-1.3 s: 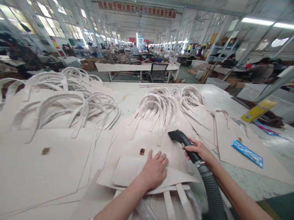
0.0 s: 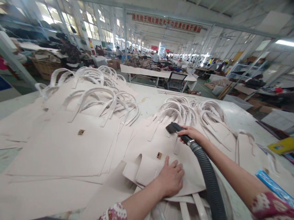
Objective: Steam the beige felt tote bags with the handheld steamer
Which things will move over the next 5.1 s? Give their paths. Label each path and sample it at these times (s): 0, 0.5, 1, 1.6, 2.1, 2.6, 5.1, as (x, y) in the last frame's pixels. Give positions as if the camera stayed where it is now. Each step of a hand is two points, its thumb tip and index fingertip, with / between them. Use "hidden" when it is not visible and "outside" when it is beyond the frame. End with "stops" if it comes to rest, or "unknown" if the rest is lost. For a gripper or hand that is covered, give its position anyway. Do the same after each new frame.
black handheld steamer with hose: (178, 130) (167, 143) (150, 132) (154, 136) (154, 134) (147, 137) hidden
beige felt tote panel with gold clasp: (160, 149) (160, 149) (160, 149) (161, 152) (159, 153) (151, 151) hidden
beige felt tote panel with wrapped handles: (154, 183) (143, 182) (136, 184) (136, 181) stops
left hand: (185, 182)/(185, 175) (184, 183)/(183, 175) (184, 182)/(184, 173) (141, 139)/(138, 135) (141, 134)/(142, 132) (141, 136)/(143, 133) unknown
right hand: (179, 135)/(176, 128) (172, 151)/(166, 138) (151, 138)/(149, 129) (155, 142)/(155, 131) (156, 141)/(155, 130) (149, 145)/(149, 131) unknown

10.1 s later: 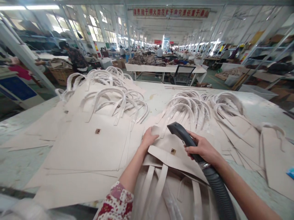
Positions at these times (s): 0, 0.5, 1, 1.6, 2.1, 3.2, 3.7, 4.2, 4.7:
black handheld steamer with hose: (183, 135) (240, 176) (234, 164) (223, 150) (244, 159) (226, 189) (169, 175) (161, 178) (141, 155)
beige felt tote panel with gold clasp: (173, 147) (176, 148) (179, 148) (184, 145) (190, 146) (165, 205) (145, 209) (144, 210) (144, 211)
right hand: (186, 150)/(182, 132) (253, 206)/(244, 175) (245, 184)/(234, 159) (228, 162)/(217, 145) (241, 170)/(242, 149) outside/(221, 176) (181, 199)/(165, 166) (171, 204)/(158, 170) (144, 168)/(138, 153)

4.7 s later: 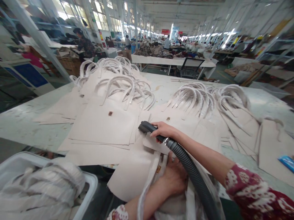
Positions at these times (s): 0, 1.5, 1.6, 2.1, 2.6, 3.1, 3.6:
black handheld steamer with hose: (150, 129) (240, 180) (238, 174) (233, 165) (205, 150) (207, 148) (238, 150)
beige felt tote panel with gold clasp: (149, 173) (168, 162) (167, 163) (161, 170) (165, 179) (163, 173) (169, 171)
left hand: (192, 177)/(194, 165) (197, 162)/(212, 159) (196, 162)/(210, 158) (196, 169)/(208, 160) (138, 166)/(141, 158) (177, 151)/(189, 155) (181, 133)/(183, 132)
right hand: (153, 137)/(147, 128) (257, 211)/(243, 179) (251, 200)/(240, 174) (237, 186)/(235, 164) (212, 169)/(206, 148) (215, 165)/(208, 146) (240, 162)/(232, 144)

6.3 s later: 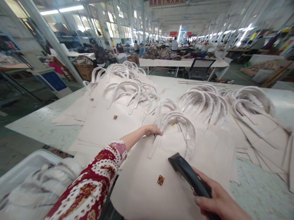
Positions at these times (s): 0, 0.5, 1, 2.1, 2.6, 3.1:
black handheld steamer with hose: (187, 173) (181, 168) (149, 156) (216, 137) (214, 146) (227, 170)
beige felt tote panel with gold clasp: (160, 182) (158, 184) hidden (150, 161) (152, 162) (157, 151)
right hand: (197, 198)/(189, 167) (189, 192)/(183, 160) (152, 175)/(151, 148) (214, 146)/(216, 135) (214, 156)/(216, 142) (234, 192)/(229, 169)

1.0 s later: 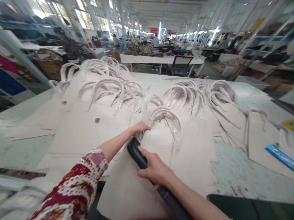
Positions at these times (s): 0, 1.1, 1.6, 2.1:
black handheld steamer with hose: (139, 155) (198, 127) (197, 136) (208, 154)
beige felt tote panel with gold clasp: hidden (142, 160) (144, 160) (148, 149)
right hand: (143, 174)/(140, 147) (197, 135)/(198, 125) (198, 144)/(198, 131) (215, 171)/(210, 153)

